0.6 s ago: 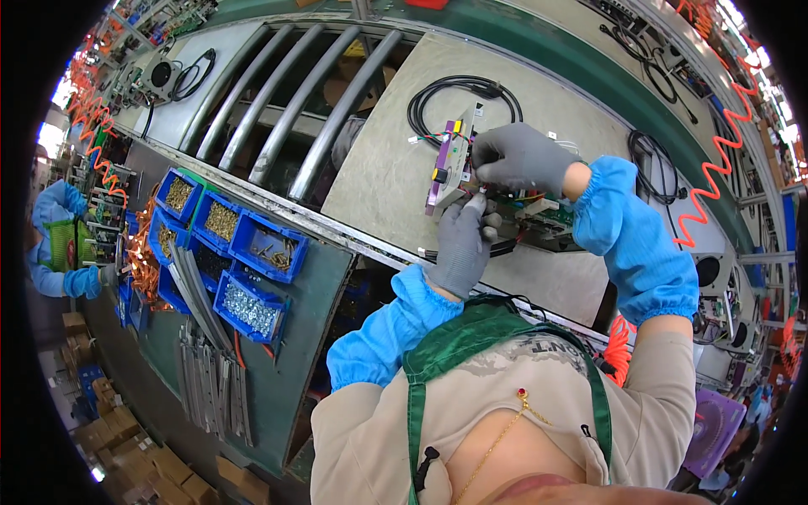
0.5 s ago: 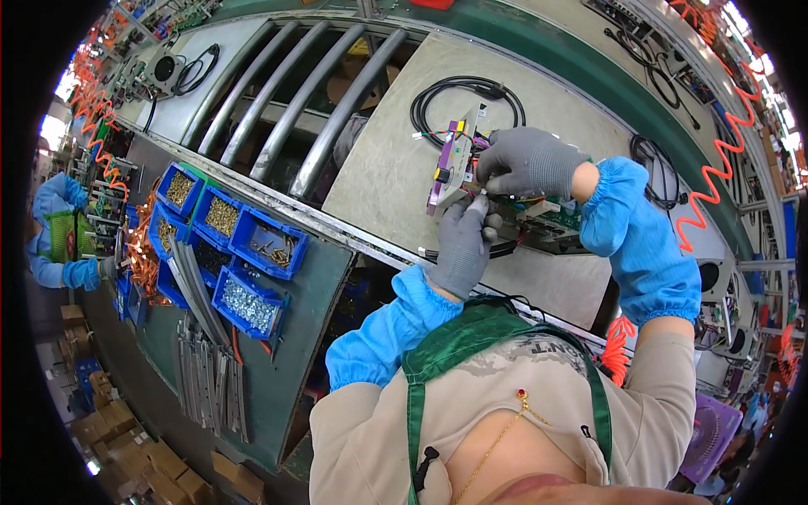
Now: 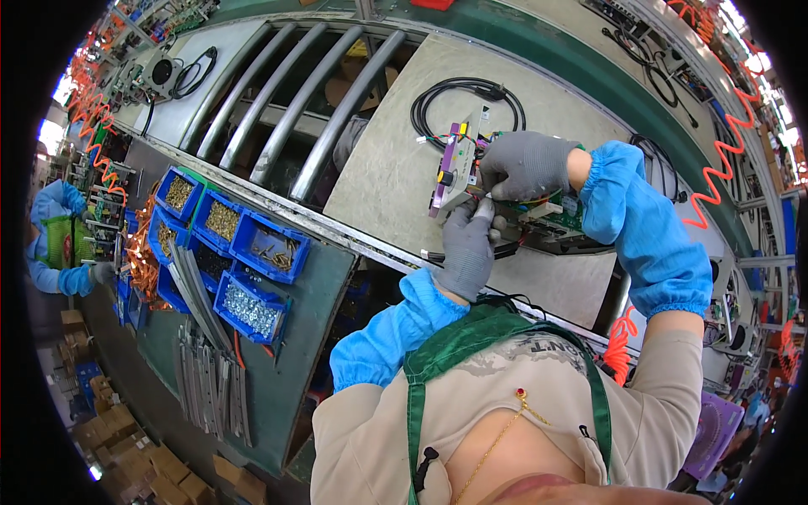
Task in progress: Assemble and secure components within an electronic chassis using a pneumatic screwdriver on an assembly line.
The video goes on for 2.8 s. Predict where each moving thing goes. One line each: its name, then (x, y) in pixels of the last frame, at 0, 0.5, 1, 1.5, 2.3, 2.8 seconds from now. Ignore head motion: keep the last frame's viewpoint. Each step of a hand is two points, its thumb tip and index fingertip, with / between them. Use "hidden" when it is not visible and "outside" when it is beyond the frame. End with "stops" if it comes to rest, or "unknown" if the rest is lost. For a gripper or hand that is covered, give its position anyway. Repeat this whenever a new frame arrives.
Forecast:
left hand: (487, 200)/(490, 195) (478, 212)/(485, 204) (482, 211)/(486, 204) (480, 210)/(488, 203) (481, 213)/(490, 209) (491, 226)/(488, 215)
right hand: (501, 193)/(498, 188) (506, 173)/(506, 163) (511, 172)/(508, 163) (505, 177)/(504, 164) (498, 178)/(496, 166) (510, 214)/(509, 204)

